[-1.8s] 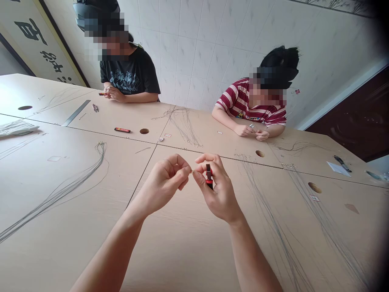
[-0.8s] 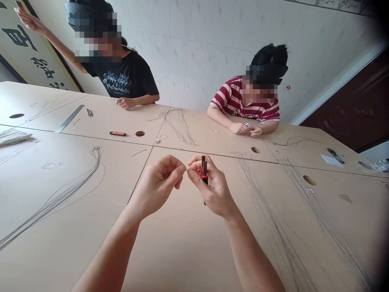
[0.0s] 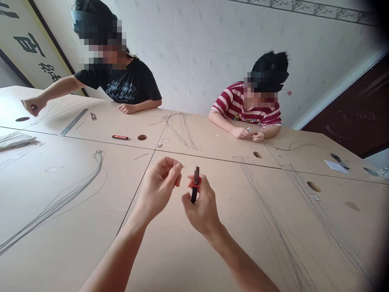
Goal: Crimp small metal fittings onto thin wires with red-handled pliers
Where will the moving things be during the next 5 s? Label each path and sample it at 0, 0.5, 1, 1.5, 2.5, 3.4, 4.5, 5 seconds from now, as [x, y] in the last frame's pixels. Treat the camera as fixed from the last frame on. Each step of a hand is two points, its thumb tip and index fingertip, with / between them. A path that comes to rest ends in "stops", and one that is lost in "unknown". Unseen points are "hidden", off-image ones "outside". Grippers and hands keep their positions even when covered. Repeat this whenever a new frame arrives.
red-handled pliers: [196, 184] [208, 181] [196, 184] [196, 185] [196, 185] [201, 184] [206, 184] [205, 188]
single thin wire with metal fitting: [184, 166] [187, 169] [188, 167] [188, 168] [189, 168] [191, 171] [195, 171] [192, 178]
left hand: [180, 164]/[178, 173] [183, 165]/[181, 175] [184, 165]/[182, 174] [184, 166]/[184, 175] [185, 167]/[185, 177] [188, 168]/[187, 178] [191, 175]/[192, 183] [192, 181]/[174, 199]
right hand: [187, 195]/[188, 181] [193, 180]/[194, 178] [194, 191]/[192, 191] [194, 192]/[191, 192] [195, 189]/[192, 192] [202, 188]/[201, 192] [208, 186]/[206, 192] [209, 188]/[204, 192]

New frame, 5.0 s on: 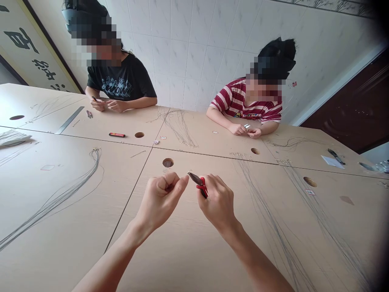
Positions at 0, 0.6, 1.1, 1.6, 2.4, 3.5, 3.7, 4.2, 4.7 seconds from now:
red-handled pliers: [200, 184] [199, 186] [199, 186] [197, 190] [198, 188] [194, 199] [194, 200] [199, 197] [204, 195]
single thin wire with metal fitting: [187, 174] [186, 176] [185, 176] [184, 177] [186, 175] [175, 191] [175, 192] [181, 187] [189, 186]
left hand: [186, 177]/[168, 195] [179, 182]/[185, 188] [176, 186]/[185, 188] [176, 186]/[180, 195] [161, 157]/[166, 165] [167, 162]/[149, 175] [167, 164]/[149, 176] [163, 163]/[159, 176] [180, 190]/[185, 200]
right hand: [204, 184]/[199, 189] [204, 185]/[199, 189] [202, 186]/[198, 190] [201, 189]/[201, 200] [202, 191]/[200, 198] [200, 200]/[198, 205] [201, 201]/[198, 206] [204, 198]/[203, 206] [210, 196]/[208, 204]

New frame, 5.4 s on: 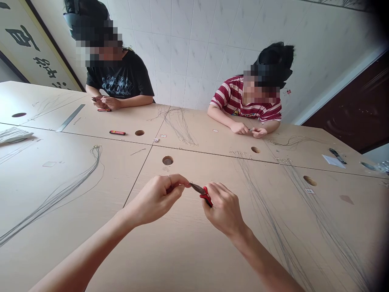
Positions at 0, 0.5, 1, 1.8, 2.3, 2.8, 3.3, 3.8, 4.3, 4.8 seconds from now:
red-handled pliers: [204, 193] [201, 200] [200, 201] [209, 190] [203, 190] [203, 189] [203, 190] [206, 189] [204, 192] [206, 192]
single thin wire with metal fitting: [189, 184] [184, 194] [183, 196] [183, 187] [185, 190] [186, 192] [185, 191] [186, 192] [189, 190] [190, 188]
left hand: [181, 187]/[187, 193] [176, 195]/[178, 206] [175, 198]/[176, 209] [173, 186]/[178, 194] [174, 189]/[181, 196] [175, 191]/[181, 199] [173, 190]/[180, 198] [174, 190]/[181, 198] [173, 193]/[187, 196] [183, 188]/[185, 193]
right hand: [209, 193]/[207, 201] [206, 196]/[205, 204] [208, 199]/[206, 207] [197, 195]/[198, 197] [189, 192]/[190, 198] [190, 189]/[193, 198] [190, 192]/[191, 198] [192, 191]/[194, 200] [191, 193]/[195, 202] [195, 191]/[199, 199]

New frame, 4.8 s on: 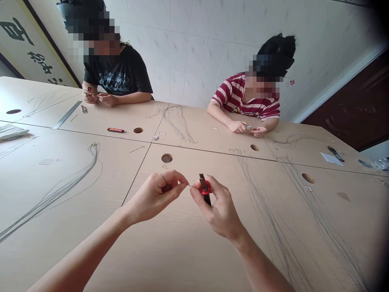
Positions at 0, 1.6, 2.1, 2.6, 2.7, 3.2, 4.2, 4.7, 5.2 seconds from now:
red-handled pliers: [205, 190] [227, 178] [234, 173] [219, 193] [219, 195] [214, 197] [220, 196] stops
single thin wire with metal fitting: [189, 186] [211, 175] [218, 172] [198, 197] [197, 197] [198, 199] [202, 193] stops
right hand: [194, 188]/[198, 197] [216, 177]/[220, 185] [222, 173]/[225, 180] [208, 195]/[212, 200] [208, 197]/[211, 202] [203, 200]/[211, 205] [206, 194]/[204, 197] [205, 189]/[205, 195] [205, 191]/[205, 200]

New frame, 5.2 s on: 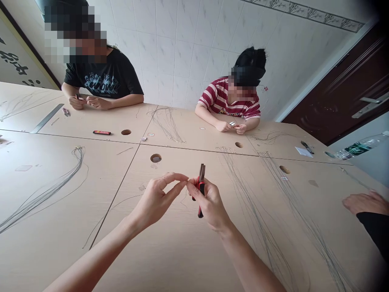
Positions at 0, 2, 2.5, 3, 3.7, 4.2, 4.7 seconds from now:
red-handled pliers: [201, 186] hidden [252, 214] [258, 215] [251, 196] [225, 155] [220, 145]
left hand: [186, 182]/[188, 184] [242, 281]/[245, 289] [210, 190]/[214, 186] [216, 153]/[216, 149] [208, 154]/[206, 149] [205, 159]/[204, 155] [205, 159]/[205, 157]

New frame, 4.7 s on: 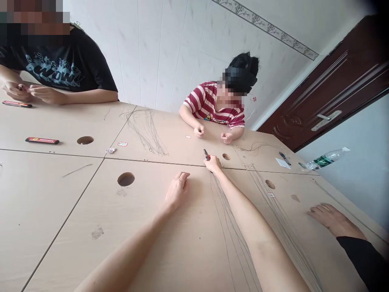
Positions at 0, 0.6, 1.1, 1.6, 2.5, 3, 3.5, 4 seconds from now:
red-handled pliers: [208, 158] [210, 156] [232, 157] [249, 169] [240, 173] [207, 170] [84, 174] [68, 176]
left hand: [191, 179]/[191, 176] [194, 184]/[194, 182] [139, 195]/[143, 196] outside [15, 189]/outside [33, 189]/[26, 189] [51, 185]/[35, 191] [44, 180]/[24, 184]
right hand: [204, 160]/[206, 159] [205, 158]/[207, 156] [224, 155]/[226, 157] [238, 170]/[239, 170] [231, 174]/[233, 175] [196, 173]/[200, 173] [71, 179]/[81, 177] [55, 181]/[68, 175]

